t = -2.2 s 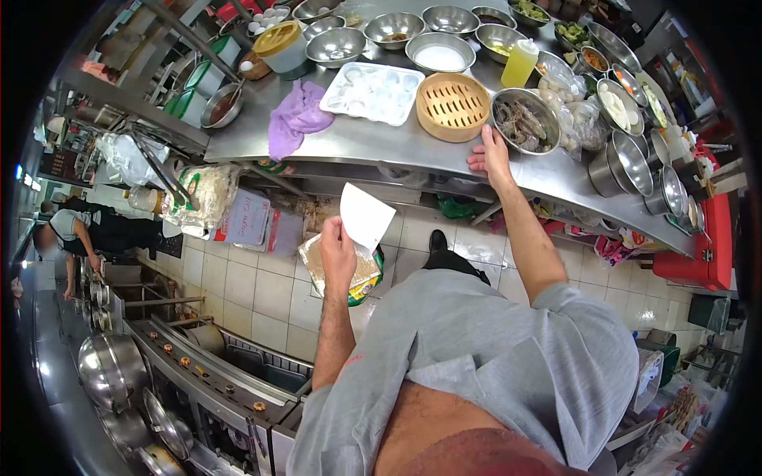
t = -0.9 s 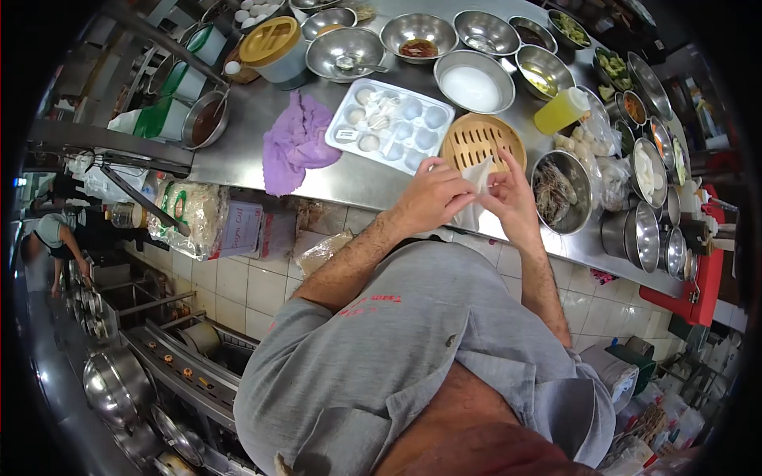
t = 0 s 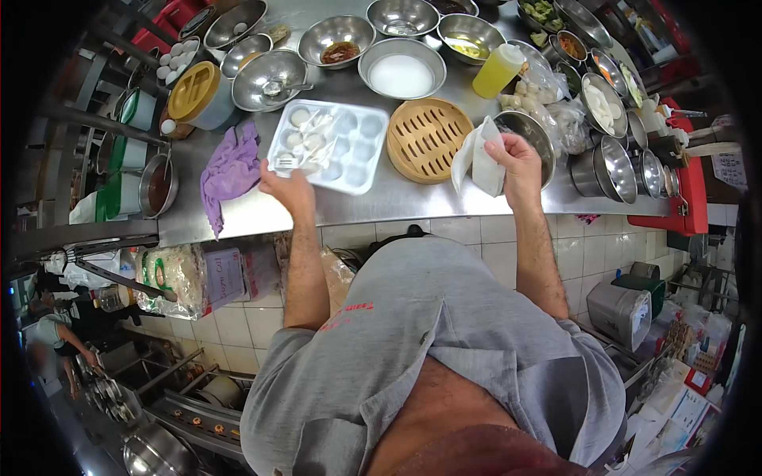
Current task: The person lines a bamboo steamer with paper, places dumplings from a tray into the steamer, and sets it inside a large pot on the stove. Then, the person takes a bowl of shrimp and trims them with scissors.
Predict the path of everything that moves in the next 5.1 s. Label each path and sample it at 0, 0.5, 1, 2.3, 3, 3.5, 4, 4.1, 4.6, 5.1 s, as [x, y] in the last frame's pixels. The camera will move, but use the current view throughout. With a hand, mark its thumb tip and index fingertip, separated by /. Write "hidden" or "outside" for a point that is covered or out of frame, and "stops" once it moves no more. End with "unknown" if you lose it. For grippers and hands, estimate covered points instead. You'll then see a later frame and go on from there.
round white perforated paper liner: [479, 158] [469, 151] [454, 161] [405, 152] [396, 160] [395, 173] stops
white plastic dumpling tray: [327, 145] [282, 165] stops
clear plastic tray lid: [323, 144] [279, 161] stops
white dumpling: [287, 161] [250, 156] stops
white dumpling: [294, 139] [267, 140] stops
white dumpling: [300, 117] [285, 123] stops
white dumpling: [321, 120] [310, 131] [297, 143] stops
white dumpling: [314, 142] [280, 156] stops
white dumpling: [308, 165] [261, 173] stops
left hand: [292, 171]/[265, 162] [361, 138]/[335, 113] [421, 149]/[413, 127] [346, 172]/[358, 164] [334, 184]/[344, 177] [356, 196]/[346, 176] [353, 195]/[344, 180] [338, 188]/[327, 172] [403, 198]/[399, 157] [403, 208]/[395, 156]
right hand: [487, 143]/[491, 136] [470, 133]/[471, 135] [477, 142]/[484, 137] [448, 142]/[451, 134] [439, 175]/[434, 141] [438, 184]/[430, 144] [446, 184]/[441, 147] [458, 171]/[456, 137] [414, 181]/[399, 160] [405, 177]/[396, 153]

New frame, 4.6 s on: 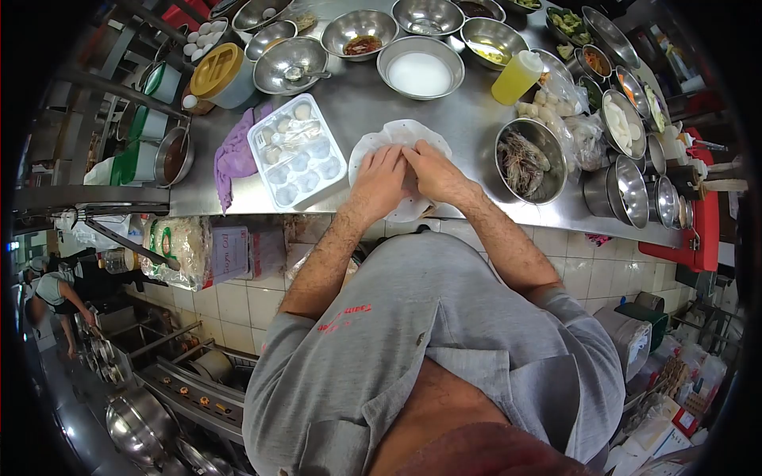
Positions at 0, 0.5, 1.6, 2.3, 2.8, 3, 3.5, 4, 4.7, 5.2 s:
round white perforated paper liner: [402, 167] [402, 171] [417, 165] [419, 168] [409, 160] [415, 168] [409, 166] [426, 155] stops
white plastic dumpling tray: [298, 152] [298, 152] [298, 152] [298, 152] [298, 152] [298, 152] [298, 152] [297, 166] [320, 180] [319, 177]
clear plastic tray lid: [295, 149] [295, 149] [295, 149] [295, 149] [295, 149] [295, 149] [295, 149] [294, 159] [266, 137] [258, 153]
white dumpling: [265, 137] [265, 137] [265, 137] [265, 137] [265, 137] [265, 137] [265, 137] [270, 152] [276, 175] [277, 182]
white dumpling: [283, 125] [283, 125] [283, 125] [283, 125] [283, 125] [283, 125] [283, 125] [287, 138] [291, 157] [289, 162]
white dumpling: [302, 112] [302, 112] [302, 112] [302, 112] [302, 112] [302, 112] [302, 112] [314, 124] [307, 139] [299, 140]
white dumpling: [311, 130] [311, 130] [311, 130] [311, 130] [311, 130] [311, 130] [314, 139] [316, 148] [321, 155] [317, 149]
white dumpling: [292, 143] [292, 143] [292, 143] [292, 143] [292, 143] [292, 143] hidden hidden [306, 172] [306, 170]
white dumpling: [272, 156] [272, 156] [272, 156] [272, 156] [272, 156] [272, 156] [272, 156] [279, 170] [291, 191] [297, 192]
left hand: [406, 194]/[407, 153] [406, 204]/[403, 151] [417, 197]/[413, 148] [402, 180]/[412, 157] [419, 206]/[416, 196] [399, 176]/[403, 167] [321, 153]/[320, 133] [303, 128]/[298, 127] [262, 133]/[253, 139] [246, 162]/[244, 164]
right hand: [419, 178]/[406, 156] [411, 173]/[405, 149] [430, 156]/[418, 138] [445, 164]/[420, 147] [427, 157]/[410, 137] [427, 160]/[409, 133] [422, 158]/[405, 137] [333, 153]/[330, 126] [332, 152]/[332, 134] [328, 141]/[323, 130]

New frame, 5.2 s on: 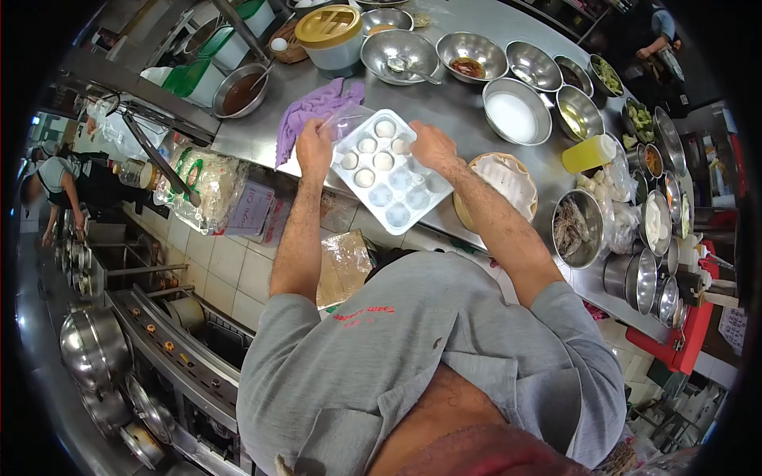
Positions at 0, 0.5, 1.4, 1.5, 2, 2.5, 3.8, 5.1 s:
white plastic dumpling tray: [392, 171] [406, 165] [391, 164] [391, 164] [400, 157] [405, 157] [418, 149] [419, 146]
clear plastic tray lid: [342, 124] [332, 162] [341, 205] [342, 204] [350, 195] [354, 201] [376, 195] [381, 197]
white dumpling: [349, 159] [366, 185] [368, 202] [369, 202] [378, 199] [380, 205] [505, 198] [505, 198]
white dumpling: [367, 145] [370, 162] [356, 182] [357, 180] [366, 174] [367, 174] [382, 165] [392, 164]
white dumpling: [385, 129] [371, 138] [345, 160] [345, 159] [354, 149] [358, 151] [371, 143] [372, 144]
white dumpling: [401, 145] [396, 140] [368, 150] [368, 149] [380, 141] [383, 142] [395, 137] [397, 134]
white dumpling: [364, 177] [393, 187] hidden hidden hidden hidden hidden hidden
left hand: [329, 127]/[324, 128] [343, 170]/[332, 175] [348, 188]/[355, 184] [346, 186]/[351, 184] [352, 181]/[357, 174] [355, 182]/[365, 177] [375, 164]/[393, 160] [376, 168]/[382, 161]
right hand: [418, 143]/[415, 130] [410, 132]/[399, 123] [375, 216]/[364, 191] [375, 216]/[365, 190] [383, 217]/[372, 188] [384, 217]/[374, 199] [389, 183]/[378, 161] [392, 178]/[383, 155]

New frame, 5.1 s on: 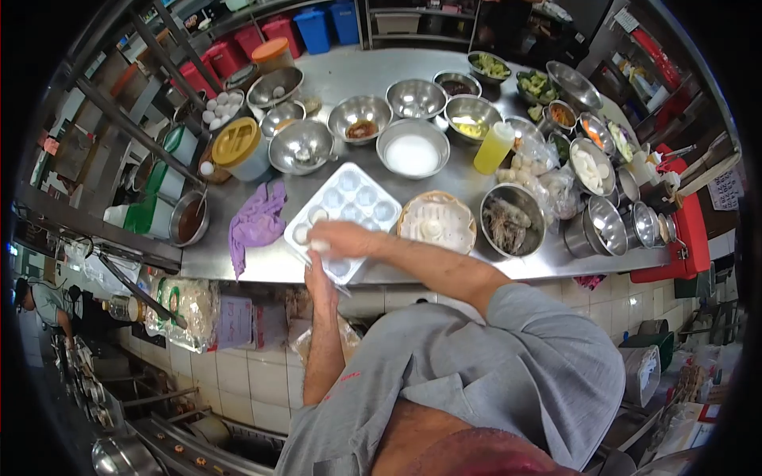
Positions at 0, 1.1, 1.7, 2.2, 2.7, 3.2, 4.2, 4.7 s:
white dumpling: [319, 244] [430, 210] stops
white dumpling: [302, 233] [309, 233] [306, 233] [307, 234] [311, 236] [413, 209] [414, 223] [414, 223]
left hand: [310, 252]/[316, 244] [307, 240]/[317, 232] [293, 236]/[310, 224] [293, 236]/[312, 231] [293, 234]/[312, 227] [296, 232]/[314, 226] [301, 231]/[314, 226] [316, 243]/[321, 230]
right hand: [323, 256]/[309, 240] [321, 243]/[308, 225] [317, 242]/[296, 227] [309, 245]/[301, 229] [310, 243]/[302, 235] [406, 217]/[407, 199] [434, 219]/[433, 207] [327, 228]/[333, 209]

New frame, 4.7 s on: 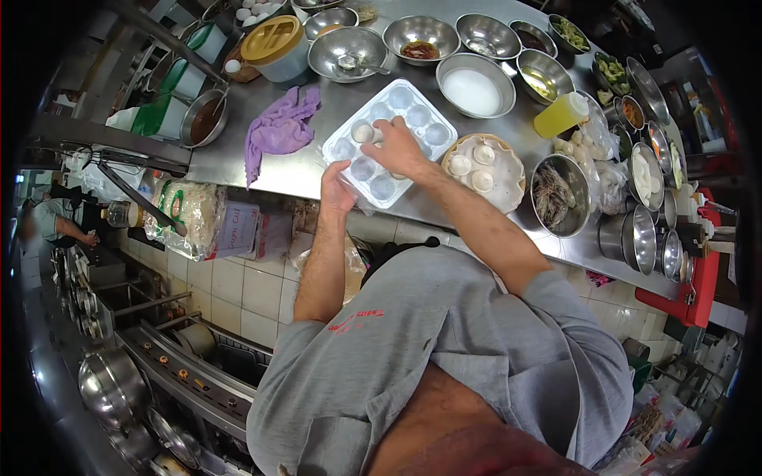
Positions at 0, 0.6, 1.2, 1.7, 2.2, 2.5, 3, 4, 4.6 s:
white plastic dumpling tray: [389, 143] [380, 143] [390, 145] [386, 139] [382, 141] [379, 140] [381, 138] [372, 130] [368, 130]
clear plastic tray lid: [361, 202] [359, 202] [359, 201] [359, 198] [364, 201] [365, 201] [366, 201] [366, 191] [377, 186]
white dumpling: [362, 132] [352, 135] [364, 134] [505, 171] stops
white dumpling: hidden hidden [380, 155] [378, 147] [374, 149] [371, 149] [380, 135] hidden hidden
white dumpling: [399, 173] [400, 172] [401, 172] [398, 163] [395, 164] [394, 164] [392, 164] [388, 151] [386, 149]
left hand: [346, 161]/[355, 147] [346, 164]/[354, 146] [354, 158]/[361, 148] [343, 152]/[355, 141] [356, 162]/[360, 147] [356, 166]/[359, 146] [356, 161]/[359, 146] [349, 159]/[359, 145] [360, 165]/[371, 150]
right hand: [364, 147]/[374, 127] [347, 151]/[360, 131] [363, 136]/[379, 128] [504, 181]/[512, 162] [376, 159]/[374, 140] [372, 160]/[367, 141] [373, 147]/[380, 131] [399, 162]/[405, 140] [384, 162]/[389, 142]

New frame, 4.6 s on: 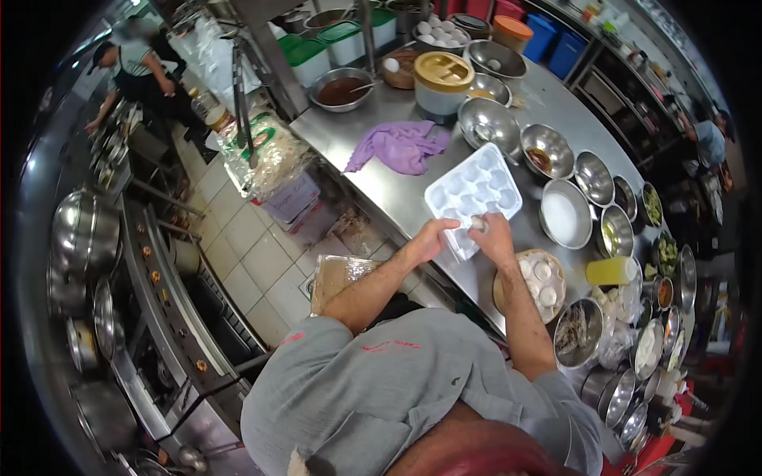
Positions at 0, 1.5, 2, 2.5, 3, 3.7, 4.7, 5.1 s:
clear plastic tray lid: [452, 246] [432, 245] [434, 240] [437, 236] [414, 209] [466, 211] stops
white dumpling: [477, 223] [471, 223] [471, 217] [509, 220] [518, 286] [518, 292] [518, 292] hidden
left hand: [455, 223]/[467, 216] [444, 202]/[460, 202] [448, 201]/[465, 201] [453, 199]/[462, 195] [442, 189]/[406, 167] [523, 276]/[531, 267] [539, 278]/[544, 277] [520, 290]/[522, 284]
right hand: [471, 232]/[483, 218] [459, 232]/[479, 225] [466, 225]/[478, 218] [506, 223]/[507, 216] [522, 293]/[526, 281] [550, 279]/[557, 271] [528, 312]/[534, 306] [504, 326]/[516, 317]

